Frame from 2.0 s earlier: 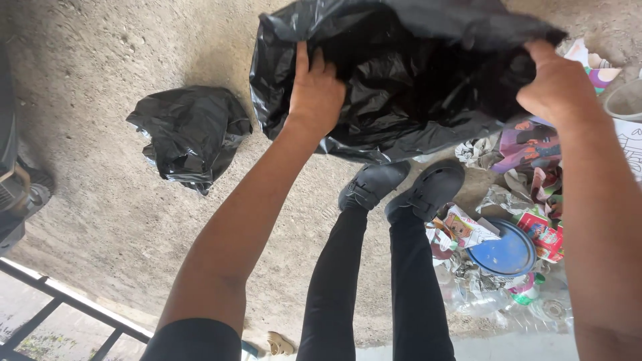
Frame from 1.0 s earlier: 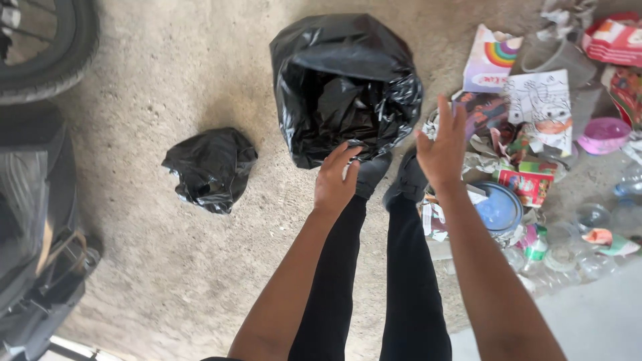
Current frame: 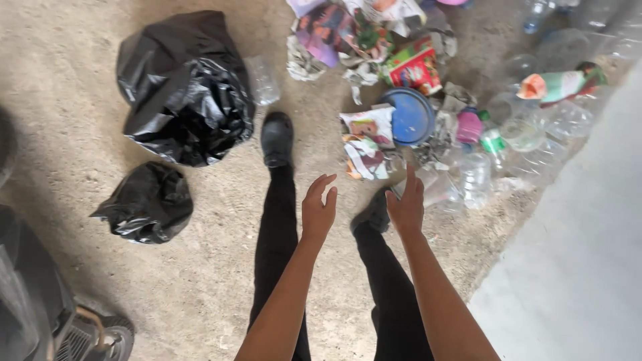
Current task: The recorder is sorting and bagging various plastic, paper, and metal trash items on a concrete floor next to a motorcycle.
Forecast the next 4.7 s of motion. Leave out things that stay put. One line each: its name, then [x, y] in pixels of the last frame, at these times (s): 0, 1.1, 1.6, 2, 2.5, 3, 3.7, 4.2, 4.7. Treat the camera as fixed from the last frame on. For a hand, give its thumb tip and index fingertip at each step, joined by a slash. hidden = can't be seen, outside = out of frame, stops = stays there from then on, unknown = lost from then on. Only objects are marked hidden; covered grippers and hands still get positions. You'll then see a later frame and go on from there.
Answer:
large black trash bag: [187, 90] [187, 90] [187, 90] [187, 90] [227, 146] [198, 172] [224, 172] [252, 158] [260, 164]
clear ribbed plastic container: [262, 80] [262, 80] [262, 80] [278, 96] [296, 114] [311, 129] [253, 153] [286, 148] [286, 148]
left hand: [334, 189]/[334, 176] [283, 196]/[280, 188] [265, 180]/[260, 172] [268, 174]/[274, 164] [257, 172]/[262, 162] [234, 208]/[234, 211] [243, 229]/[244, 236] [240, 227]/[243, 212] [246, 209]/[244, 197]
right hand: [388, 194]/[412, 166] [363, 179]/[371, 150] [325, 147]/[324, 121] [295, 110]/[291, 91] [297, 106]/[299, 103] [315, 138]/[322, 136] [258, 176]/[243, 159] [297, 167]/[271, 143] [276, 181]/[263, 161]

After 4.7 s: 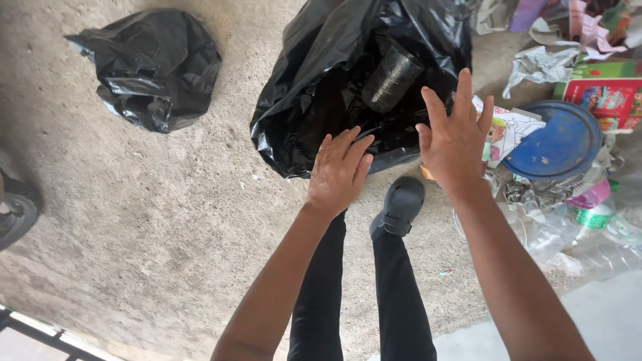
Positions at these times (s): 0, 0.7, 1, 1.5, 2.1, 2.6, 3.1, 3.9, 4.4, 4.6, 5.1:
clear plastic cup with red print: [503, 250] [503, 250] [503, 250] [503, 250] [503, 250] [572, 236] [570, 238] [600, 264] [552, 273] [525, 271] [459, 252]
left hand: [369, 156]/[367, 137] [428, 162]/[430, 146] [502, 222]/[509, 207] [536, 268]/[539, 253] [531, 260]/[530, 248] [504, 242]/[496, 230] [517, 240]/[496, 220] [576, 263]/[550, 241] [559, 293]/[533, 258] [529, 299]/[503, 263] [443, 279]/[428, 248]
right hand: [420, 130]/[425, 91] [468, 180]/[489, 152] [494, 229]/[523, 206] [524, 260]/[552, 246] [553, 260]/[579, 247] [590, 256]/[615, 239] [590, 258]/[607, 241] outside [620, 299]/[611, 291] [589, 296]/[579, 286] [516, 288]/[510, 273]

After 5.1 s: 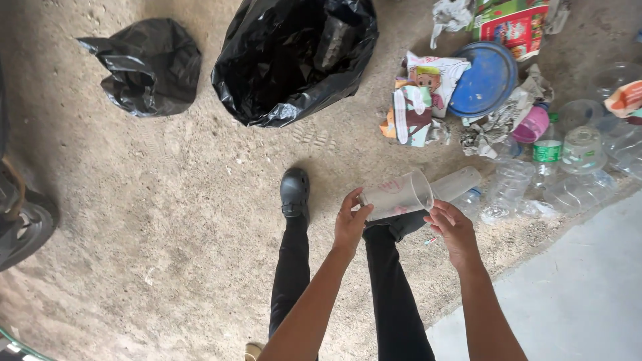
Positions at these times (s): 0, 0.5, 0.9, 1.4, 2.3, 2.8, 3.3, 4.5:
clear plastic cup with red print: [395, 196] [339, 185] [315, 135] [303, 50] [281, 61] stops
clear plastic cup with white base: [456, 185] [456, 185] [456, 185] [456, 185] [456, 185] [456, 185] [465, 185] [424, 189]
left hand: [371, 208]/[362, 189] [311, 192]/[305, 175] [277, 141]/[269, 127] [270, 107]/[264, 97] [282, 127]/[276, 114] [341, 167]/[336, 152] [396, 193]/[391, 179] [431, 183]/[413, 156]
right hand: [434, 210]/[433, 203] [365, 200]/[364, 197] [335, 150]/[334, 151] [326, 89]/[337, 75] [340, 136]/[348, 124] [391, 175]/[401, 166] [442, 198]/[453, 193] [452, 195]/[457, 191]

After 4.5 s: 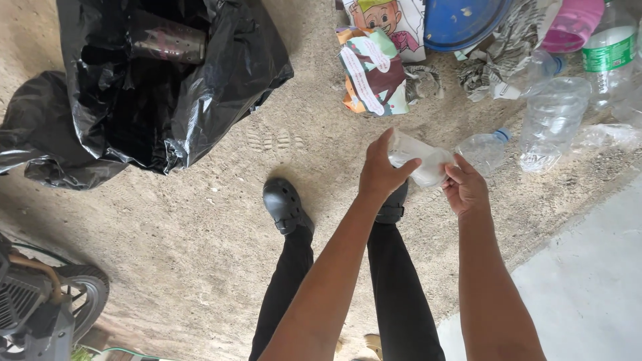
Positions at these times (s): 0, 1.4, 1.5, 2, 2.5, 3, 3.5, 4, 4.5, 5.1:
clear plastic cup with white base: [416, 157] [286, 173] [270, 172] [197, 167] [199, 159] [202, 162] [151, 15] [133, 14] stops
plain clear plastic cup: [434, 168] [359, 150] [346, 133] [150, 42] hidden hidden hidden hidden hidden hidden
left hand: [417, 162]/[389, 128] [271, 188]/[257, 171] [250, 189]/[239, 173] [168, 198]/[170, 178] [168, 191]/[174, 176] [157, 194]/[173, 173] [97, 174]/[121, 152] [91, 178]/[109, 163] [78, 142]/[53, 131] [80, 133]/[48, 111]
right hand: [449, 166]/[456, 157] [383, 141]/[388, 128] [373, 128]/[378, 113] [196, 52]/outside [226, 142]/[237, 128] [229, 172]/[231, 170] [156, 58]/[183, 34] [170, 103]/[177, 73] [175, 100]/[176, 75] [167, 133]/[174, 113]

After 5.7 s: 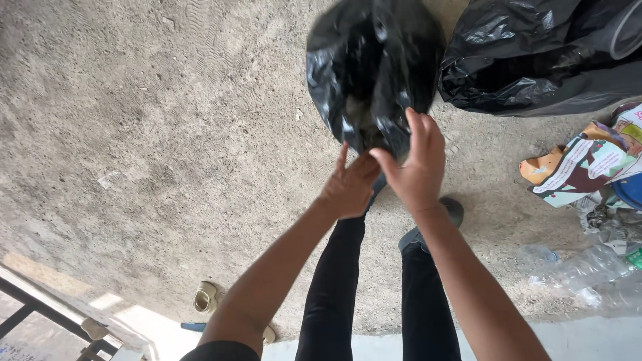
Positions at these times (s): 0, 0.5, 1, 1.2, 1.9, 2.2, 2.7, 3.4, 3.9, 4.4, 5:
small black plastic bag: [373, 75] [372, 96] [374, 97] [375, 101] [361, 112] [373, 108] [513, 82] stops
left hand: [371, 189]/[382, 160] [363, 139]/[366, 128] [306, 118]/[304, 88] [298, 133]/[294, 91] [317, 157]/[307, 120] [329, 159]/[316, 125] [390, 184]/[381, 155] [582, 307]/[589, 269] outside outside outside
right hand: [381, 141]/[412, 111] [408, 146]/[425, 118] [443, 130]/[422, 132] [458, 133]/[436, 136] [413, 143]/[448, 116] [398, 162]/[447, 124] [493, 187]/[544, 163] [632, 342]/outside outside outside outside

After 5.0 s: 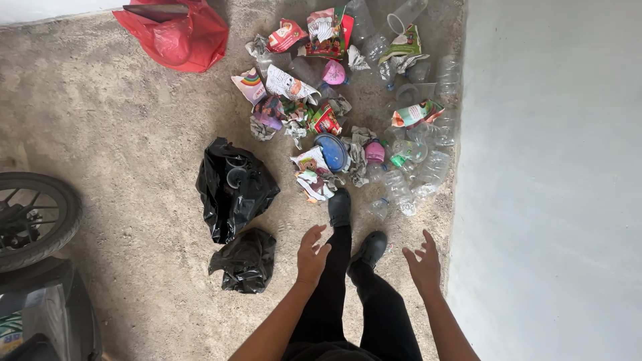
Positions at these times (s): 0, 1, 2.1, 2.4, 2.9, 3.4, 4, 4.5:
green illustrated paper page: [416, 114] [416, 114] [416, 114] [410, 126] [403, 127] [378, 130] [358, 133] [352, 131]
left hand: [329, 247]/[325, 227] [351, 176]/[347, 164] [392, 149]/[387, 141] [397, 142]/[388, 135] [392, 138]/[389, 134] [361, 136]/[364, 135] [336, 139]/[338, 139] [320, 147]/[323, 144]
right hand: [403, 251]/[425, 232] [391, 163]/[407, 142] [409, 135]/[415, 123] [427, 124]/[438, 115] [425, 120]/[432, 115] [397, 135]/[401, 123] [380, 132]/[378, 130] [371, 138]/[371, 136]

